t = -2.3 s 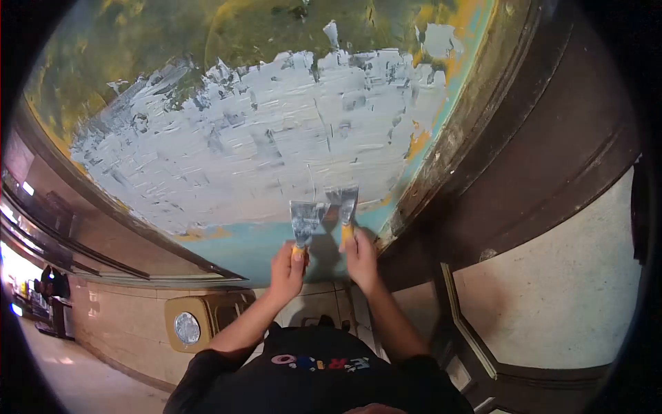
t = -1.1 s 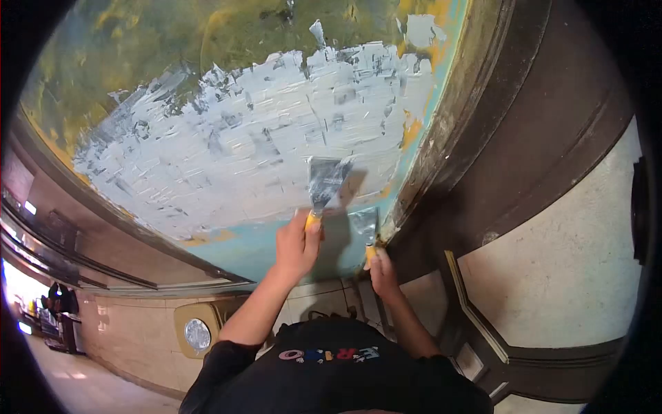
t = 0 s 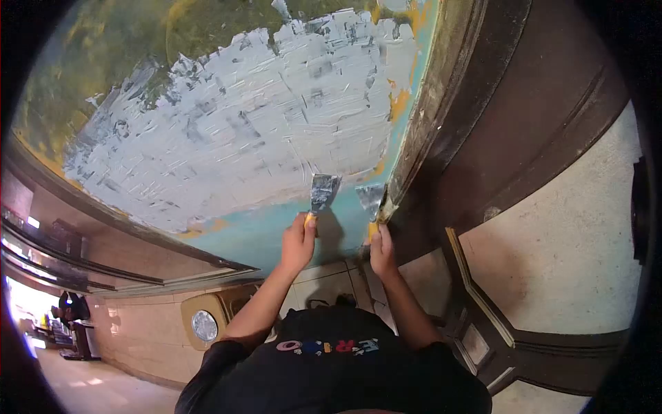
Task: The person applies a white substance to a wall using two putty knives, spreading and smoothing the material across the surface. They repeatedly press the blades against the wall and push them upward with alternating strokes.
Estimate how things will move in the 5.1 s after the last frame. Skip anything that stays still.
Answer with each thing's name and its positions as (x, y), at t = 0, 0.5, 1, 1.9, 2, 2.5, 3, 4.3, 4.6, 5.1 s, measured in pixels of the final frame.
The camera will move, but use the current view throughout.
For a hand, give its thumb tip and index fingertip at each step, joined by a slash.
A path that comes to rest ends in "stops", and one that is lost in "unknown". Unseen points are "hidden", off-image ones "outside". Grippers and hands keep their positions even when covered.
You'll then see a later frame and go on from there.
putty knife with yellow handle: (319, 202) (292, 208) (269, 244) (185, 265) (200, 269) (186, 263) (151, 248) (174, 220) (189, 236) (184, 231)
putty knife with yellow handle: (372, 211) (360, 243) (329, 232) (232, 249) (218, 259) (191, 251) (166, 214) (220, 219) (185, 206) (192, 212)
left hand: (311, 219)/(312, 224) (288, 228)/(291, 228) (261, 262)/(264, 263) (172, 279)/(193, 290) (186, 282)/(201, 288) (179, 280)/(178, 272) (145, 263)/(154, 262) (170, 235)/(183, 235) (186, 250)/(197, 252) (183, 245)/(193, 246)
right hand: (373, 234)/(370, 227) (365, 261)/(358, 259) (338, 253)/(336, 250) (238, 258)/(245, 270) (221, 270)/(226, 282) (190, 273)/(206, 262) (188, 221)/(173, 215) (227, 243)/(224, 227) (195, 231)/(183, 217) (198, 235)/(186, 218)

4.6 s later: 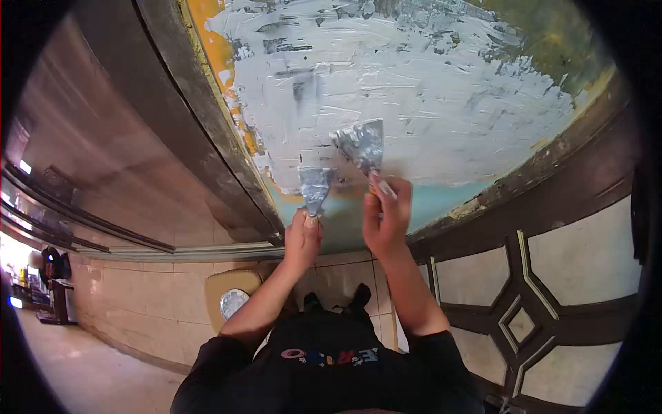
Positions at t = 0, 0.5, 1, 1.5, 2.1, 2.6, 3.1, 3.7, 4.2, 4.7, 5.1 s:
putty knife with yellow handle: (313, 200) (308, 192) (300, 191) (294, 186) (272, 205) (271, 207) (289, 209) (294, 228) (310, 235) (303, 234) (293, 232)
putty knife with yellow handle: (368, 161) (369, 171) (357, 181) (356, 191) (344, 176) (335, 188) (355, 214) (356, 224) (360, 229) (364, 216) (358, 226)
left hand: (311, 217)/(316, 221) (307, 210)/(312, 213) (297, 211)/(305, 212) (296, 208)/(303, 204) (274, 227)/(285, 218) (273, 229)/(282, 220) (285, 228)/(289, 224) (284, 243)/(294, 246) (302, 250)/(303, 240) (292, 252)/(291, 240) (287, 253)/(293, 243)
right hand: (370, 195)/(368, 174) (361, 200)/(363, 176) (350, 210)/(353, 186) (346, 217)/(349, 197) (335, 205)/(340, 181) (337, 217)/(336, 196) (359, 239)/(370, 219) (358, 245)/(361, 229) (381, 247)/(373, 232) (392, 239)/(378, 220) (368, 254)/(365, 235)

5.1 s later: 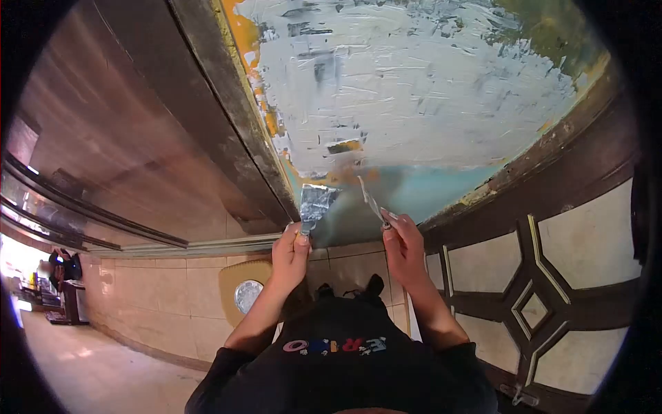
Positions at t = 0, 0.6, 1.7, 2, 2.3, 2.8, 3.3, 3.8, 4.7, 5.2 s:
putty knife with yellow handle: (310, 214) (327, 227) (289, 217) (289, 217) (282, 224) (284, 220) (284, 224) (294, 221) (293, 219) (273, 216)
putty knife with yellow handle: (374, 206) (358, 219) (362, 193) (350, 187) (344, 174) (350, 185) (349, 181) (348, 163) (356, 186) (341, 194)
left hand: (305, 235)/(310, 226) (313, 238)/(310, 225) (289, 233)/(285, 224) (287, 234)/(286, 226) (280, 239)/(278, 232) (283, 236)/(281, 231) (284, 237)/(281, 230) (291, 238)/(290, 229) (293, 234)/(290, 224) (273, 232)/(281, 223)
right hand: (385, 234)/(381, 215) (360, 244)/(360, 222) (369, 207)/(354, 203) (347, 212)/(351, 193) (342, 203)/(343, 181) (351, 213)/(349, 190) (346, 207)/(345, 185) (346, 195)/(346, 174) (350, 208)/(354, 188) (339, 220)/(340, 200)

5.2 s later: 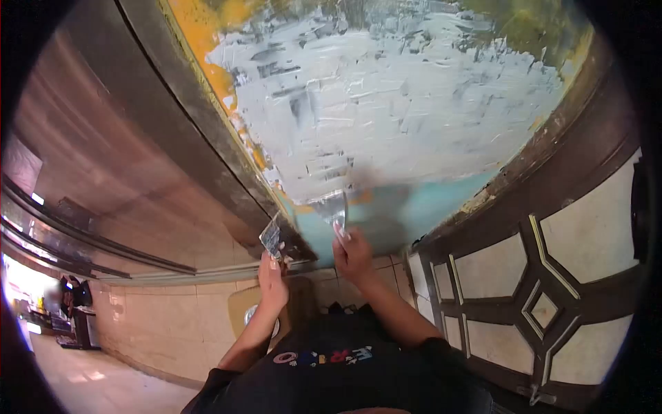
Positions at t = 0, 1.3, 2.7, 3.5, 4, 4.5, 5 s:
putty knife with yellow handle: (272, 243) (323, 214) (298, 253) (303, 246) (303, 246) (304, 248) (308, 251)
putty knife with yellow handle: (336, 217) (364, 205) (378, 189) (361, 189) (342, 199) (360, 196) (375, 194)
left hand: (273, 259)/(280, 249) (335, 233)/(321, 224) (305, 268)/(294, 259) (310, 262)/(300, 254) (310, 262)/(300, 254) (311, 265)/(301, 257) (315, 269)/(306, 261)
right hand: (337, 243)/(335, 224) (368, 232)/(363, 213) (405, 196)/(394, 187) (389, 200)/(377, 190) (372, 214)/(356, 200) (388, 215)/(372, 199) (402, 211)/(390, 197)

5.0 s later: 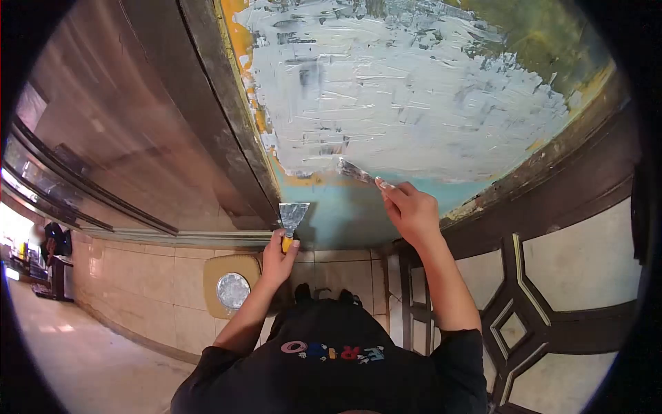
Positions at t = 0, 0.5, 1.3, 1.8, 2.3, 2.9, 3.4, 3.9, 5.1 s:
putty knife with yellow handle: (291, 224) (310, 229) (338, 235) (323, 244) (298, 226) (282, 221) (284, 220) (290, 225) (267, 216)
putty knife with yellow handle: (366, 177) (372, 223) (361, 245) (371, 233) (343, 181) (339, 180) (347, 179) (350, 180) (325, 191)
left hand: (295, 243)/(287, 233) (304, 244)/(315, 248) (322, 251)/(324, 260) (307, 255)/(310, 247) (282, 244)/(286, 239) (267, 239)/(269, 236) (268, 236)/(272, 232) (275, 239)/(276, 238) (262, 233)/(265, 236)
right hand: (389, 199)/(380, 182) (387, 239)/(379, 230) (375, 258)/(368, 254) (384, 244)/(375, 240) (349, 205)/(347, 196) (338, 201)/(341, 193) (350, 199)/(349, 192) (351, 199)/(352, 191) (325, 207)/(328, 199)

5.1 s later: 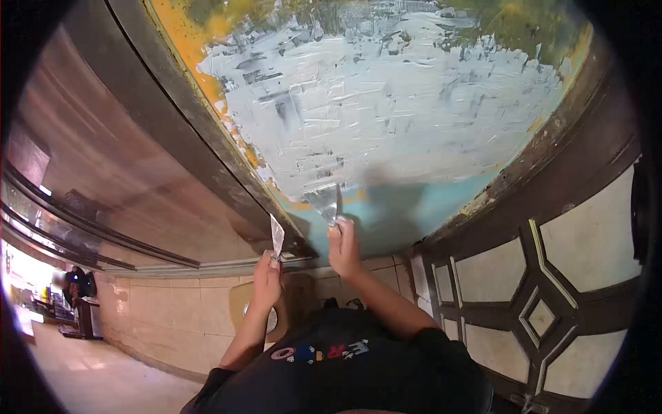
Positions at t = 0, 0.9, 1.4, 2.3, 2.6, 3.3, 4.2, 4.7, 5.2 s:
putty knife with yellow handle: (277, 243) (291, 233) (334, 205) (384, 194) (387, 213) (416, 186) (452, 192) (406, 208) (343, 216)
putty knife with yellow handle: (330, 211) (337, 202) (386, 207) (413, 219) (413, 206) (455, 197) (486, 194) (475, 180) (400, 179)
left hand: (275, 261)/(279, 262) (300, 246)/(295, 246) (342, 220)/(338, 219) (391, 211)/(386, 211) (395, 226)/(391, 226) (426, 202)/(418, 205) (455, 205)/(446, 210) (408, 222)/(400, 224) (350, 230)/(347, 235)
right hand: (333, 227)/(335, 218) (341, 221)/(344, 212) (386, 229)/(384, 220) (416, 234)/(408, 238) (418, 218)/(413, 221) (457, 209)/(448, 213) (489, 205)/(478, 211) (478, 194)/(461, 197) (403, 199)/(393, 202)

